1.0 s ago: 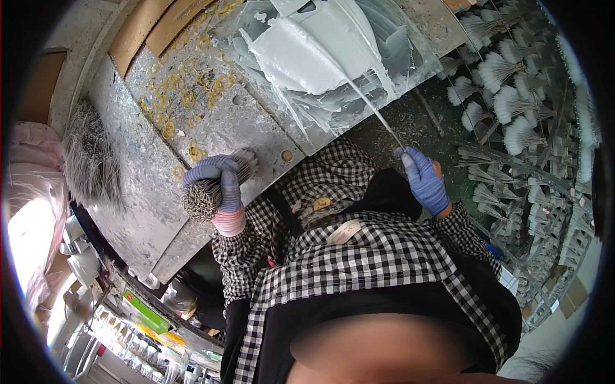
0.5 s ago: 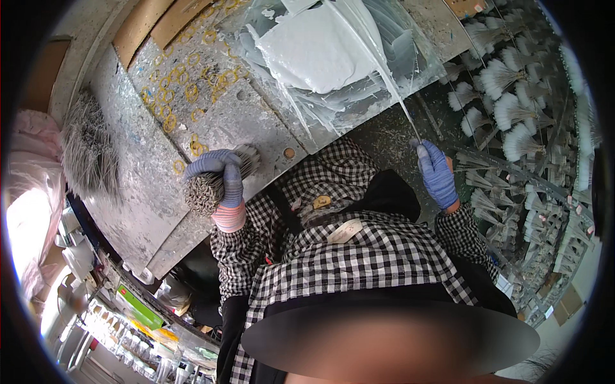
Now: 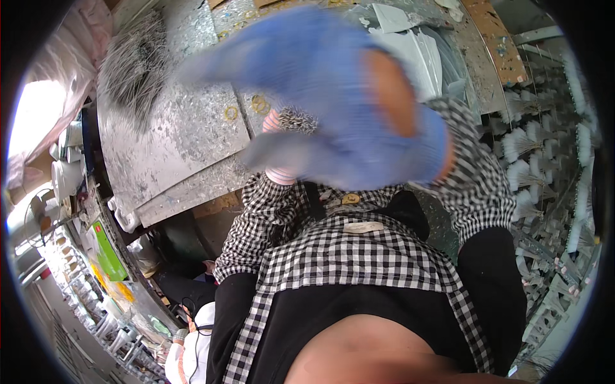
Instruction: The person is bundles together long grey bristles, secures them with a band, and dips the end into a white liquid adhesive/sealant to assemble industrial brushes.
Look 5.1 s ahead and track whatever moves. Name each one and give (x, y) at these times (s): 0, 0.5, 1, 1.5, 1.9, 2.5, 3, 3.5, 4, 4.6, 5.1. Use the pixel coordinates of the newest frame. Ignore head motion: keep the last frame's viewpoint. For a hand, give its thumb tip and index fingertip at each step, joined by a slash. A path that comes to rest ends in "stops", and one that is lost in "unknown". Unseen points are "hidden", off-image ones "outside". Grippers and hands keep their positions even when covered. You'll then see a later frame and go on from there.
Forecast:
bundle of grey bristles: (298, 119) (298, 102) (298, 85) hidden hidden hidden hidden hidden (384, 100) (186, 139) (208, 103)
left hand: (318, 122)/(310, 102) (330, 109)/(324, 92) (324, 101)/(305, 65) (362, 96)/(356, 75) (388, 88)/(403, 72) (438, 69)/(437, 58) (444, 70)/(438, 60) (448, 74)/(457, 54) (391, 100)/(387, 66) (199, 134)/(198, 127) (240, 91)/(236, 89)
right hand: (254, 134)/(215, 57) (226, 154)/(190, 108) (291, 119)/(279, 92) (298, 123)/(290, 88) (335, 103)/(335, 74) unknown

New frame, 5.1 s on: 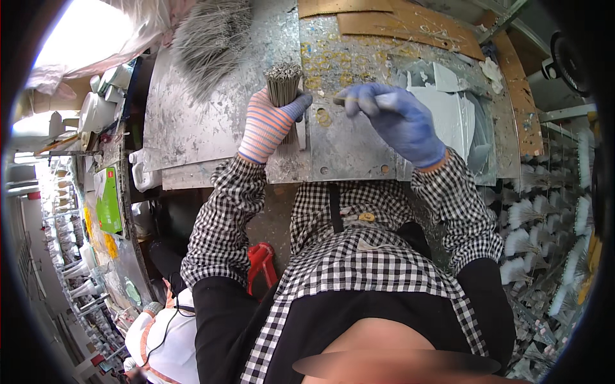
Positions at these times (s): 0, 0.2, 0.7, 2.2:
bundle of grey bristles: (283, 101) (286, 112) (375, 137) (272, 216)
yellow rubber band: (334, 100) (354, 96) (389, 91) hidden
left hand: (314, 101)/(309, 99) (319, 113)/(320, 97) (371, 154)/(362, 137) (258, 208)/(268, 201)
right hand: (370, 91)/(349, 99) (346, 111)/(323, 94) (378, 63)/(359, 63) (333, 164)/(333, 156)

